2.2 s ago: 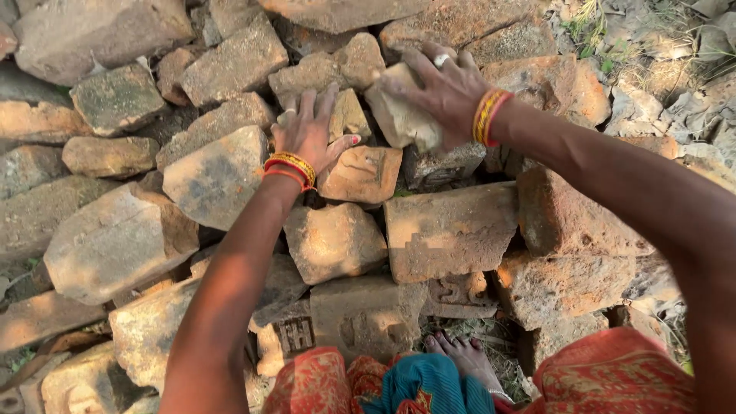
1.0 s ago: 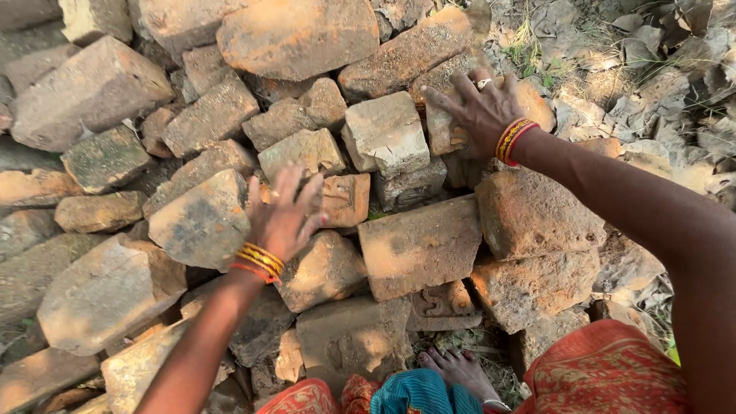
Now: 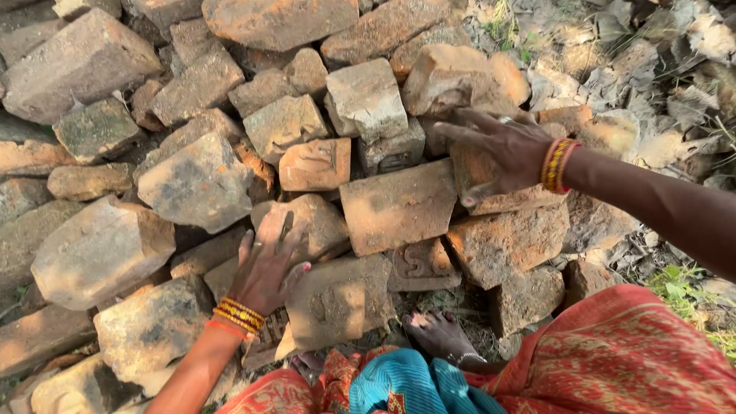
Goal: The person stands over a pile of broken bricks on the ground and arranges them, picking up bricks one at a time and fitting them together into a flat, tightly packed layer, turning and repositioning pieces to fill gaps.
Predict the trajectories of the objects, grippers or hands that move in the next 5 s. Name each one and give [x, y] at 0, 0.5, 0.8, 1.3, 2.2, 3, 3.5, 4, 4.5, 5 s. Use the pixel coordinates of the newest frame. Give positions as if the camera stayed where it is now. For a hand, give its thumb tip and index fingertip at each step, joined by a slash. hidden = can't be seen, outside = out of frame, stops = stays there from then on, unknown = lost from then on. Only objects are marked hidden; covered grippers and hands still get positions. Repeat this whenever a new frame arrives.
large reddish broken brick: [504, 173] [497, 174] [489, 192] [485, 183] [429, 211] [216, 82] [231, 81] stops
beige angular brick chunk: [101, 252] [101, 252] [101, 252] [101, 252] [101, 252] [101, 252] [101, 252] [122, 240] [124, 245] [138, 240]
left hand: [308, 265]/[301, 222] [347, 301]/[328, 258] [350, 298]/[331, 257] [373, 339]/[342, 265] [347, 305]/[352, 271] [361, 319]/[355, 265] [352, 332]/[334, 271] [152, 274]/[102, 192] [157, 294]/[127, 205] [94, 262]/[33, 231]
right hand: [469, 203]/[440, 125] [487, 230]/[448, 154] [504, 233]/[434, 192] [507, 236]/[445, 169] [461, 251]/[428, 142] [248, 116]/[217, 73] [397, 309]/[348, 286] [391, 292]/[353, 283] [401, 286]/[359, 282] [391, 283]/[354, 275]

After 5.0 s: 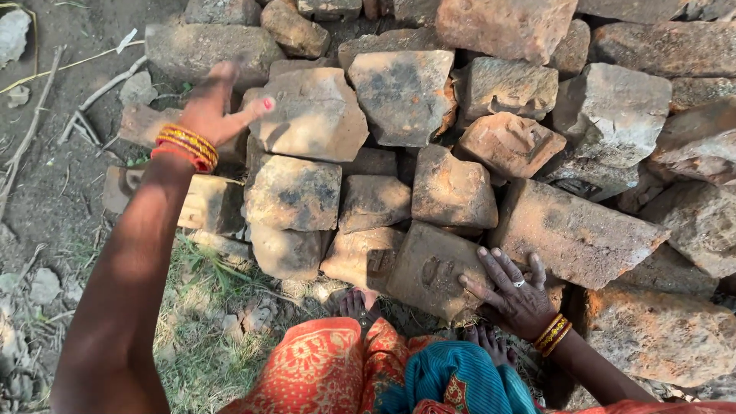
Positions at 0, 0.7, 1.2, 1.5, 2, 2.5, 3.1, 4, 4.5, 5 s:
dark brown stamped brick: [438, 271] [438, 271] [438, 271] [438, 271] [444, 286] [463, 293] [475, 297] stops
orange speckled long brick: [660, 335] [660, 335] [660, 335] [660, 335] [660, 335] [660, 335] [660, 335] [658, 349] [660, 362] [663, 347]
small dark grey-brown brick piece: [374, 202] [374, 202] [387, 207] [392, 211] [380, 210] stops
left hand: [274, 115]/[246, 55] [368, 252]/[367, 190] [353, 232]/[380, 180] [390, 227]/[405, 177] [425, 284]/[408, 225] [442, 298]/[445, 255] [458, 341]/[488, 277] [453, 344]/[482, 279] [462, 342]/[484, 279] [460, 341]/[494, 275]
right hand: [482, 307]/[461, 278] [480, 311]/[463, 276] [479, 319]/[467, 280] [486, 320]/[464, 276] [464, 324]/[468, 266] [489, 338]/[478, 284] [566, 306]/[551, 221] [622, 397]/[606, 324] [624, 405]/[629, 327] [613, 379]/[646, 313]

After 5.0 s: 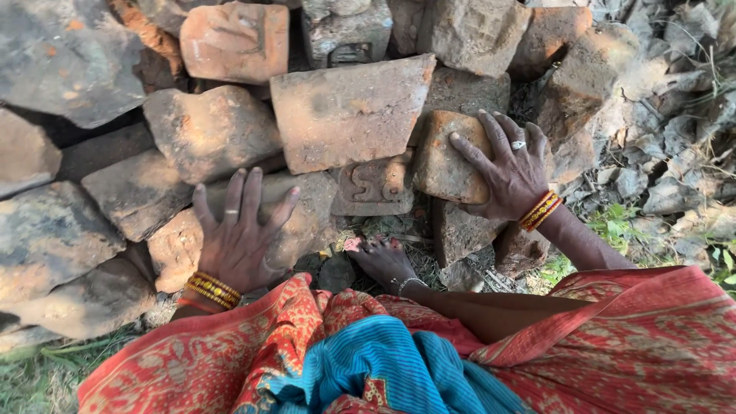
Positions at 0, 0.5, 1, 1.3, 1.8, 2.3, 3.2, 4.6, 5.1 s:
small dark grey-brown brick piece: [136, 193] [136, 193] [136, 193] [136, 193] [136, 193] [136, 193] [155, 183] [180, 220] [184, 222]
left hand: [309, 270]/[294, 189] [312, 273]/[317, 204] [301, 263]/[308, 237] [230, 285]/[188, 234] [229, 262]/[205, 198] [220, 188]/[190, 76] [163, 216]/[126, 156] [167, 238]/[131, 192] [189, 208]/[162, 192]
right hand: [462, 210]/[452, 136] [469, 212]/[458, 138] [465, 202]/[452, 133] [474, 199]/[459, 129] [474, 205]/[460, 133] [471, 208]/[457, 131] [472, 201]/[461, 131] [467, 209]/[460, 138] [473, 211]/[465, 137]

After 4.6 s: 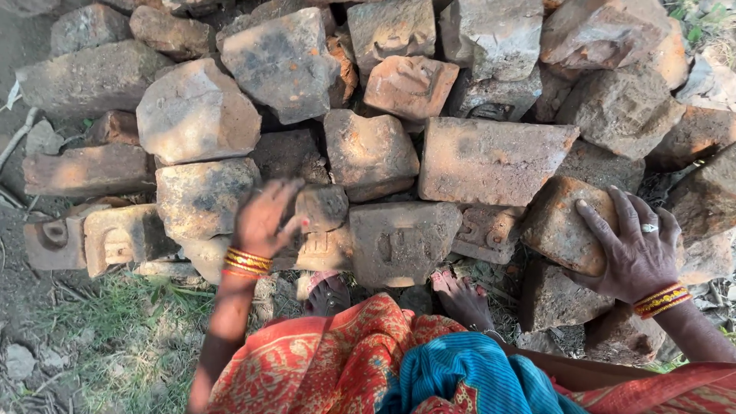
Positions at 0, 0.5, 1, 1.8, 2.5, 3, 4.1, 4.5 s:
chunky orange and tan broken brick: [601, 32] [601, 32] [601, 32] [601, 32] [601, 32] [601, 32] outside outside
blue-grey stained brick chunk: [281, 64] [281, 64] [281, 64] [260, 55] [297, 60] stops
left hand: [303, 219]/[295, 177] [326, 201]/[312, 184] [323, 196]/[309, 172] [316, 188]/[299, 163] [315, 194]/[302, 170] [314, 197]/[301, 181] stops
right hand: [568, 274]/[579, 204] [572, 279]/[582, 204] [459, 163]/[398, 90] [306, 108]/[234, 29] [368, 113]/[326, 58] [598, 54]/outside unknown

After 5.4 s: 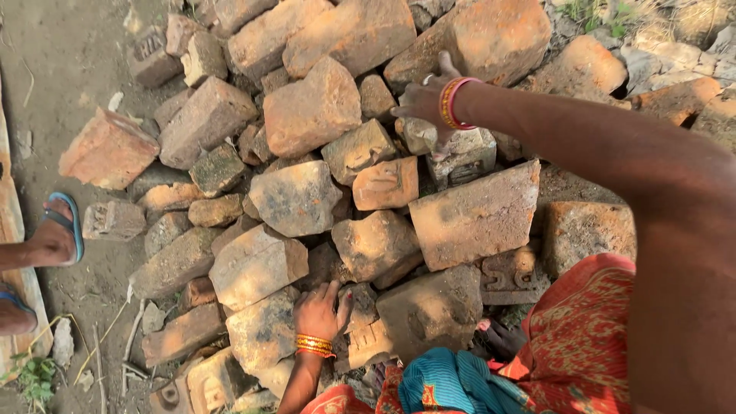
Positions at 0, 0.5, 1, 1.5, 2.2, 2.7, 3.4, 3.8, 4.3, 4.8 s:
large reddish broken brick: [312, 109] [300, 114] [316, 116] [343, 113] [343, 103] [348, 87] [310, 95] stops
small rounded tan brick piece: [215, 209] [215, 209] [215, 209] [215, 209] [215, 209] [215, 209] [225, 204] [228, 202] [212, 195] hidden
left hand: [346, 294]/[334, 283] [348, 300]/[337, 284] [352, 296]/[339, 282] [351, 291]/[339, 280] [339, 277]/[332, 256] [207, 220]/[192, 205] [231, 214]/[200, 187] [226, 225]/[209, 190] [220, 220]/[190, 187] unknown
right hand: [438, 161]/[389, 109] [319, 149]/[271, 92] [335, 148]/[287, 102] [356, 141]/[322, 90] [354, 152]/[325, 110] [324, 122]/[310, 85] [311, 127]/[295, 94] [315, 122]/[298, 87] [320, 119]/[304, 84] [304, 92]/[301, 57]

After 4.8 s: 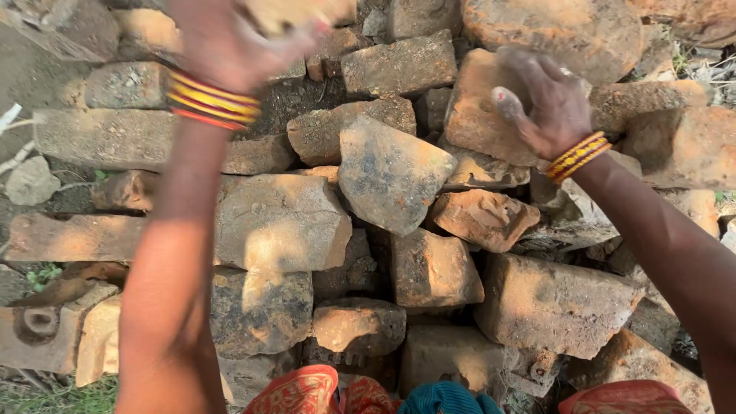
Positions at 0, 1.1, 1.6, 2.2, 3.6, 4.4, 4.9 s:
mossy green half brick: [287, 67] hidden [272, 67] [272, 99] stops
grey stamped half brick: [63, 25] [63, 25] [63, 25] [63, 25] hidden hidden [145, 43]
right hand: [496, 95]/[509, 49] [479, 96]/[485, 72] [484, 106]/[486, 74] [484, 91]/[486, 63] [500, 86]/[501, 63] [522, 90]/[520, 66] [524, 100]/[523, 77]

